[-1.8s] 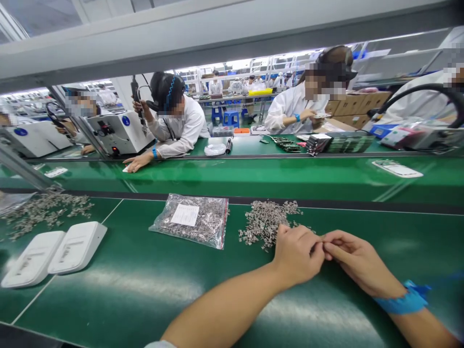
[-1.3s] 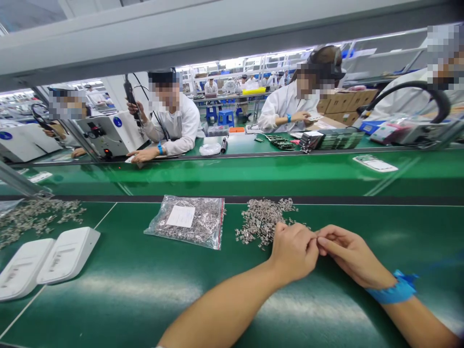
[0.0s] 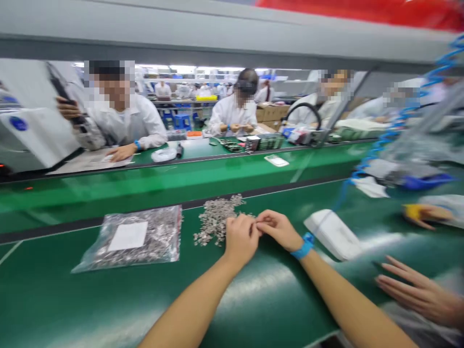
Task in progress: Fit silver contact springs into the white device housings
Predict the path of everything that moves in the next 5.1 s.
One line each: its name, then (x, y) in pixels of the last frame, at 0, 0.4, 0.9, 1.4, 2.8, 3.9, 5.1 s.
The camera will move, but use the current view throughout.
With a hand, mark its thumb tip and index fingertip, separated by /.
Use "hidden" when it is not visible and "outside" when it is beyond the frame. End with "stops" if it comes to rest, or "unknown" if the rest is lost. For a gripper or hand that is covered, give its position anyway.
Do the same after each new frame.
white device housing: (333, 234) (333, 234) (333, 234) (333, 234) (312, 247) (285, 257) (282, 250)
left hand: (257, 225)/(260, 228) (254, 223)/(259, 226) (253, 220)/(254, 225) (253, 221)/(255, 227) (344, 313)/(338, 275) (313, 298)/(296, 282) (317, 305)/(297, 280)
right hand: (259, 226)/(261, 223) (258, 224)/(259, 223) (258, 222)/(257, 220) (258, 223)/(256, 223) (318, 241)/(315, 244) (278, 247)/(280, 248) (285, 256)/(278, 257)

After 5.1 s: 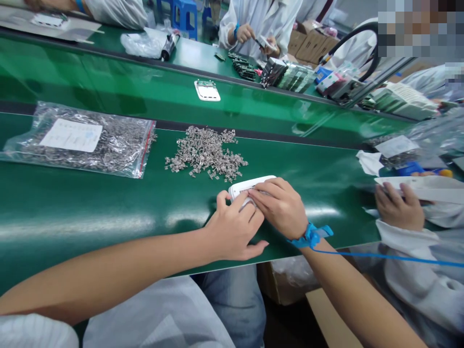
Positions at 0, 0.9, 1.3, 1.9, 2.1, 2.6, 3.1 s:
white device housing: (252, 192) (251, 193) (251, 193) (251, 194) (250, 194) (260, 198) (82, 228)
left hand: (264, 238)/(255, 218) (264, 237)/(253, 219) (263, 237)/(254, 218) (263, 236)/(254, 217) (264, 237)/(254, 218) (263, 239)/(254, 222) (68, 296)/(68, 262)
right hand: (252, 197)/(246, 197) (252, 194)/(248, 195) (249, 199)/(246, 200) (252, 189)/(252, 194) (251, 190)/(253, 193) (286, 173)/(287, 176) (277, 175)/(277, 176)

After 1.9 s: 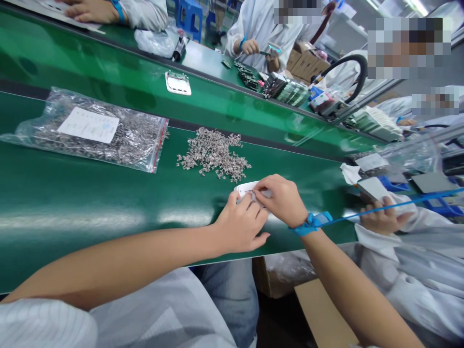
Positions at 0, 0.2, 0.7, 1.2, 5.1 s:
white device housing: (255, 194) (253, 194) (266, 199) (90, 222) outside
left hand: (267, 231)/(259, 215) (267, 232)/(259, 216) (266, 233)/(259, 219) (90, 280)/(92, 247) unknown
right hand: (257, 189)/(257, 193) (256, 190)/(257, 193) (288, 177)/(288, 179) (277, 178)/(278, 179) unknown

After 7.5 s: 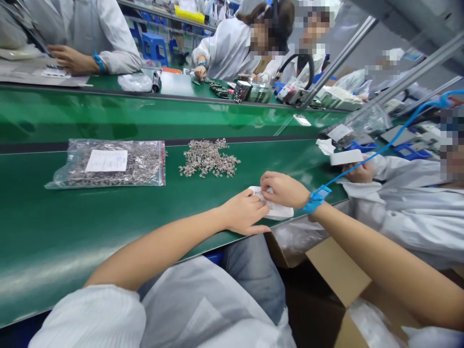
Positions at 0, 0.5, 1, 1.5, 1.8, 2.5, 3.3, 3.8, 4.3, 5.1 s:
white device housing: (271, 203) (271, 203) (267, 203) (266, 203) (266, 202) (266, 201) (266, 203) (272, 205) (274, 205) (86, 237)
left hand: (271, 233)/(265, 212) (271, 231)/(262, 213) (270, 231)/(264, 213) (270, 230)/(264, 213) (270, 230)/(263, 213) (272, 233)/(266, 212) (274, 231)/(263, 213) (275, 234)/(267, 214) (269, 230)/(265, 213) (78, 243)/(78, 234)
right hand: (265, 191)/(264, 194) (263, 191)/(263, 190) (265, 195)/(268, 198) (265, 195)/(266, 197) (266, 198)/(265, 199) (265, 199)/(264, 201) (266, 195)/(267, 196) (284, 182)/(283, 185) (281, 181)/(282, 183) (275, 182)/(274, 185)

